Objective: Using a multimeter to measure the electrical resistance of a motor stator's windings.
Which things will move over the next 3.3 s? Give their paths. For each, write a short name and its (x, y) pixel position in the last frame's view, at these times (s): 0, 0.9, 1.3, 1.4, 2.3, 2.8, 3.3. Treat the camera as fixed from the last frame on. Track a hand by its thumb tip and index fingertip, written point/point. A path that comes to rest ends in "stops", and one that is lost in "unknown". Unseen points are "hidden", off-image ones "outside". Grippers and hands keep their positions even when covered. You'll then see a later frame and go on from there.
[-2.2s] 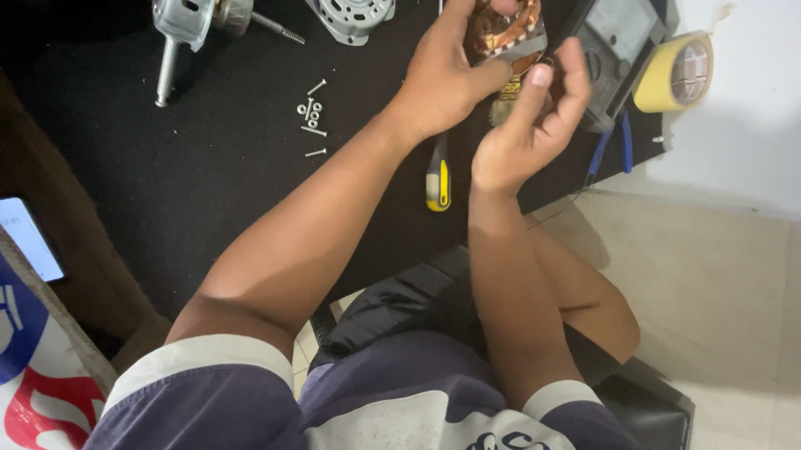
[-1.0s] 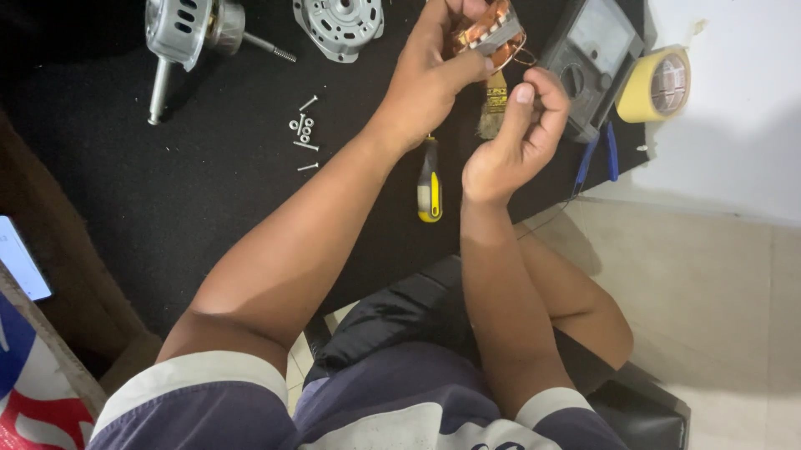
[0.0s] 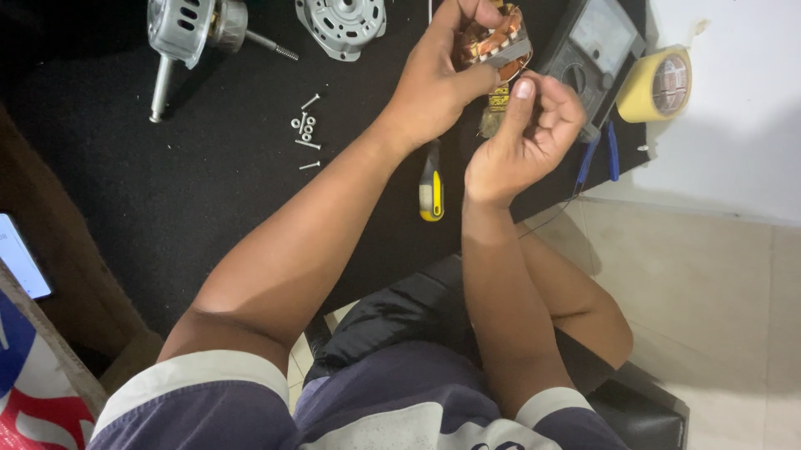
right hand: (523, 91)/(542, 81) (524, 94)/(534, 89) (530, 106)/(531, 80) (526, 101)/(523, 83) (520, 111)/(518, 88) (514, 115)/(516, 105) (533, 216)/(554, 188)

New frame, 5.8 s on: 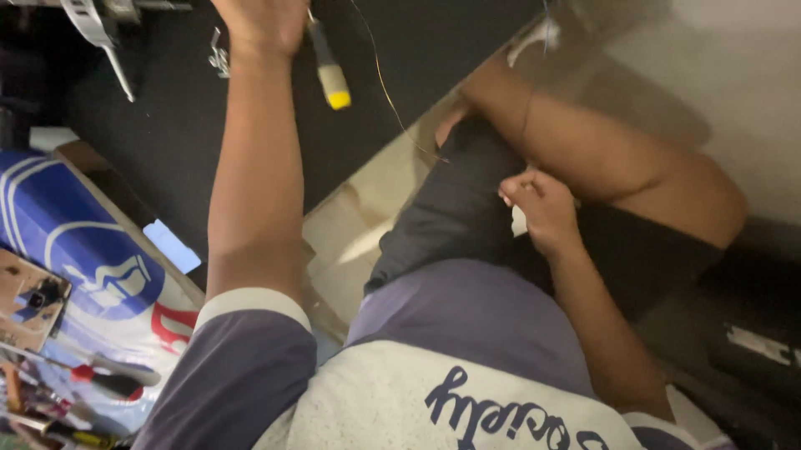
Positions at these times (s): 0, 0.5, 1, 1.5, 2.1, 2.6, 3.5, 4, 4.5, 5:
right hand: (501, 185)/(503, 189) (706, 133)/(709, 125) outside/(783, 10) outside outside outside outside outside (481, 40)/(490, 2) (455, 15)/outside

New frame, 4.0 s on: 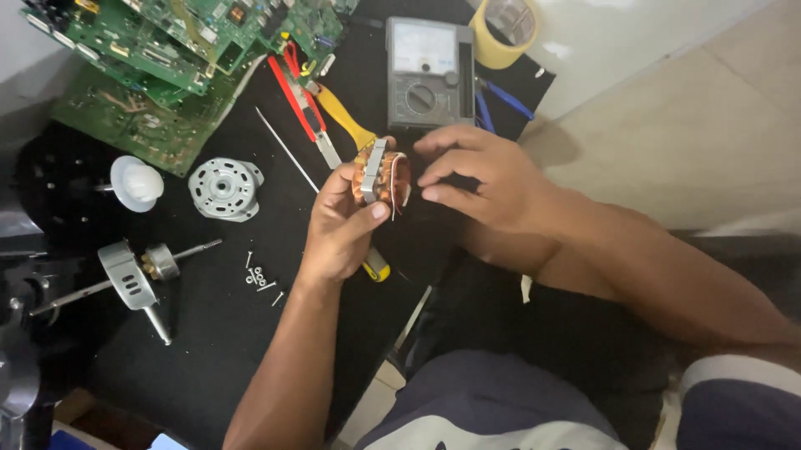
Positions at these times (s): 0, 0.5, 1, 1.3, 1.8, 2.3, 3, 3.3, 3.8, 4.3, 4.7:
copper-wound motor stator: (380, 177) (362, 177) (381, 187) (390, 176) (376, 178) (384, 201) (372, 209) (365, 193) (333, 158) (305, 146) (300, 135)
multimeter test lead: (477, 161) (477, 161) (477, 161) (477, 161) (477, 161) (477, 161) (477, 161) (477, 161) (480, 164) (581, 170) (624, 81)
left hand: (387, 211)/(375, 183) (354, 205)/(345, 160) (370, 215)/(361, 167) (384, 209)/(388, 165) (370, 209)/(371, 157) (374, 231)/(379, 182) (369, 244)/(364, 197) (361, 227)/(357, 181) (319, 188)/(320, 134) (282, 169)/(295, 127) (281, 164)/(294, 100)
right hand: (425, 191)/(428, 184) (482, 220)/(483, 204) (465, 221)/(462, 205) (491, 205)/(483, 182) (489, 127)/(480, 156) (470, 164)/(461, 171) (460, 165)/(449, 174) (455, 161)/(450, 171) (467, 216)/(453, 223) (684, 232)/(660, 220) (746, 157)/(744, 136)

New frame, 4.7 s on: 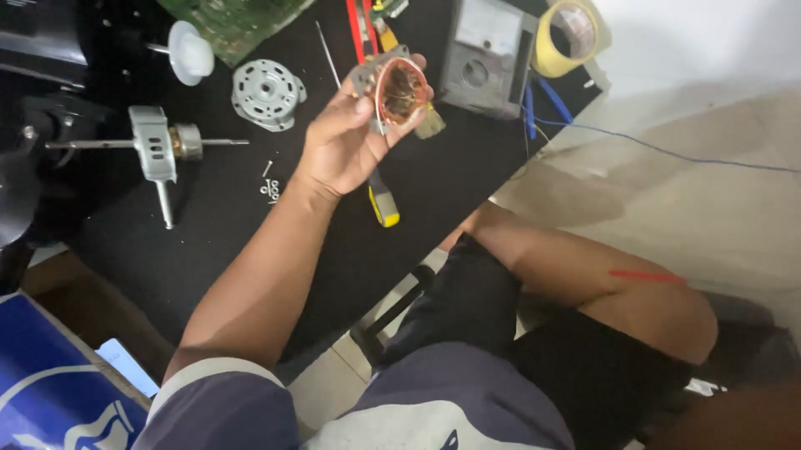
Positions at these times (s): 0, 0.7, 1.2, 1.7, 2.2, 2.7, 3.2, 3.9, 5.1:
copper-wound motor stator: (393, 89) (405, 80) (391, 64) (389, 66) (401, 71) (412, 78) (415, 79) (407, 80) (415, 84)
multimeter test lead: (663, 151) (539, 183) stops
left hand: (369, 108)/(397, 56) (388, 115)/(391, 77) (396, 96)/(385, 73) (394, 94)/(387, 70) (400, 105)/(392, 78) (410, 113)/(410, 81) (419, 117)/(413, 92) (419, 117)/(407, 92) (424, 121)/(416, 101)
right hand: (745, 249)/(747, 231) (592, 181)/(605, 137) (507, 118)/(509, 109) (417, 102)/(428, 84) (413, 108)/(426, 88) (422, 107)/(426, 96) (424, 108)/(427, 98) (432, 108)/(437, 89) (460, 104)/(459, 98)

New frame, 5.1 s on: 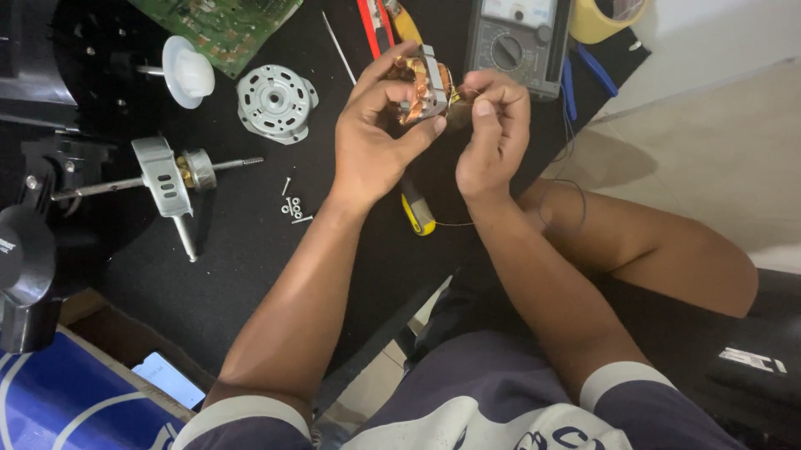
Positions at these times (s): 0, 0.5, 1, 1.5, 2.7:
copper-wound motor stator: (425, 85) (406, 69) (338, 29) (324, 32) (293, 50)
left hand: (439, 127)/(428, 106) (418, 104)/(398, 68) (289, 36)/(330, 18) (280, 46)/(320, 13) (242, 59)/(284, 17)
right hand: (481, 106)/(481, 100) (458, 139)/(475, 109) (443, 108)/(428, 123) outside/(738, 187) outside

